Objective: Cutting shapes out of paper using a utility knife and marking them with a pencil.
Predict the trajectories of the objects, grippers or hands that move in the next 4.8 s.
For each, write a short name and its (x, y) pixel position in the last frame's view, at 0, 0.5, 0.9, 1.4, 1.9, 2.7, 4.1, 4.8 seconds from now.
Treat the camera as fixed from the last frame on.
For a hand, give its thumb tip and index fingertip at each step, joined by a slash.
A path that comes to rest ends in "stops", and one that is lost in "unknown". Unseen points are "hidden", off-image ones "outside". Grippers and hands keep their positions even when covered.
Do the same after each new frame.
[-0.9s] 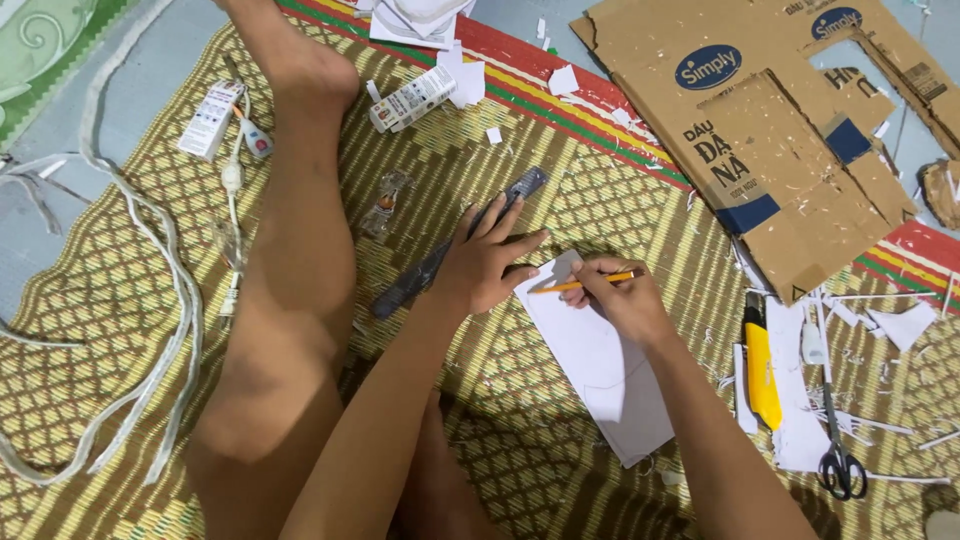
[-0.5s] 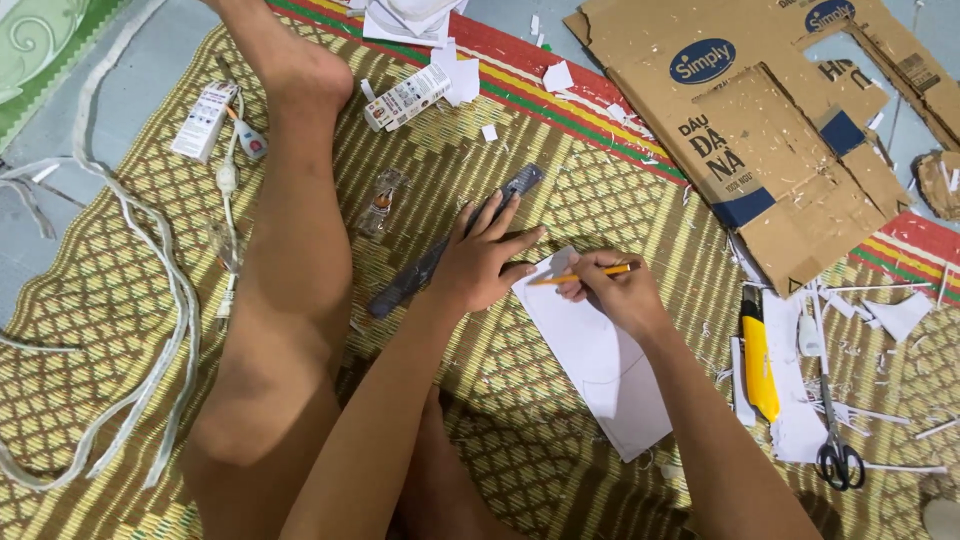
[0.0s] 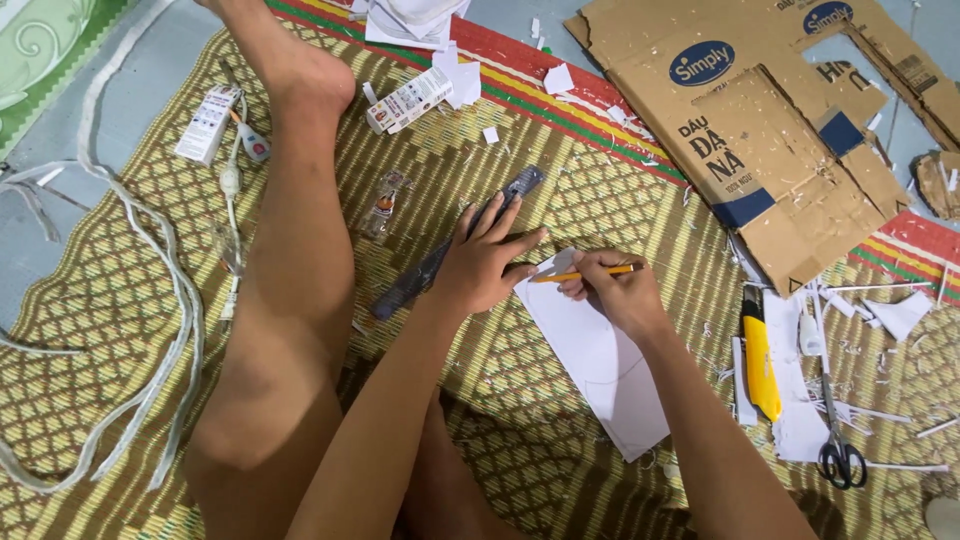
orange pencil: (586, 274) (587, 274) (588, 274) (649, 349) (624, 365) (589, 351) (591, 357) (617, 358)
white rectangular paper with pencil outline: (595, 353) (594, 353) (594, 353) (594, 351) (625, 342) (625, 339) (628, 337) (618, 308)
left hand: (535, 270)/(544, 234) (534, 267)/(543, 232) (535, 267)/(542, 233) (524, 279)/(545, 259) (537, 359)/(547, 294) (537, 370)/(546, 292) (540, 371)/(548, 293) (545, 372)/(531, 299)
right hand: (575, 260)/(568, 274) (576, 259)/(570, 273) (578, 257)/(570, 272) (669, 321)/(627, 331) (613, 357)/(605, 346) (578, 352)/(573, 348) (583, 353)/(577, 344) (606, 357)/(599, 346)

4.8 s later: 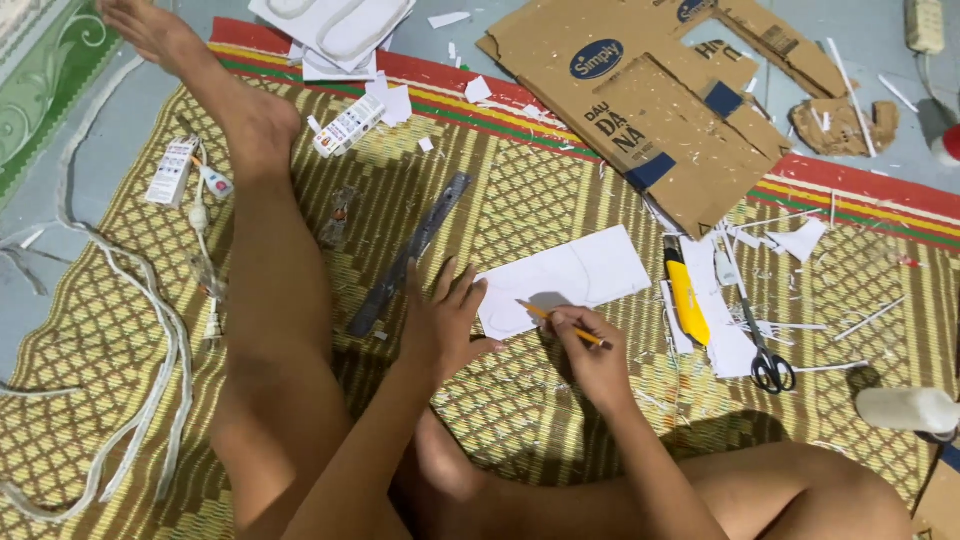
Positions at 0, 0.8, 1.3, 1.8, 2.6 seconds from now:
orange pencil: (564, 324) (558, 328) (569, 322) (600, 301) (616, 289)
right hand: (554, 324)/(547, 316) (548, 332)/(542, 320) (558, 322)/(553, 313) (585, 301)/(580, 295) (602, 286)/(597, 281)

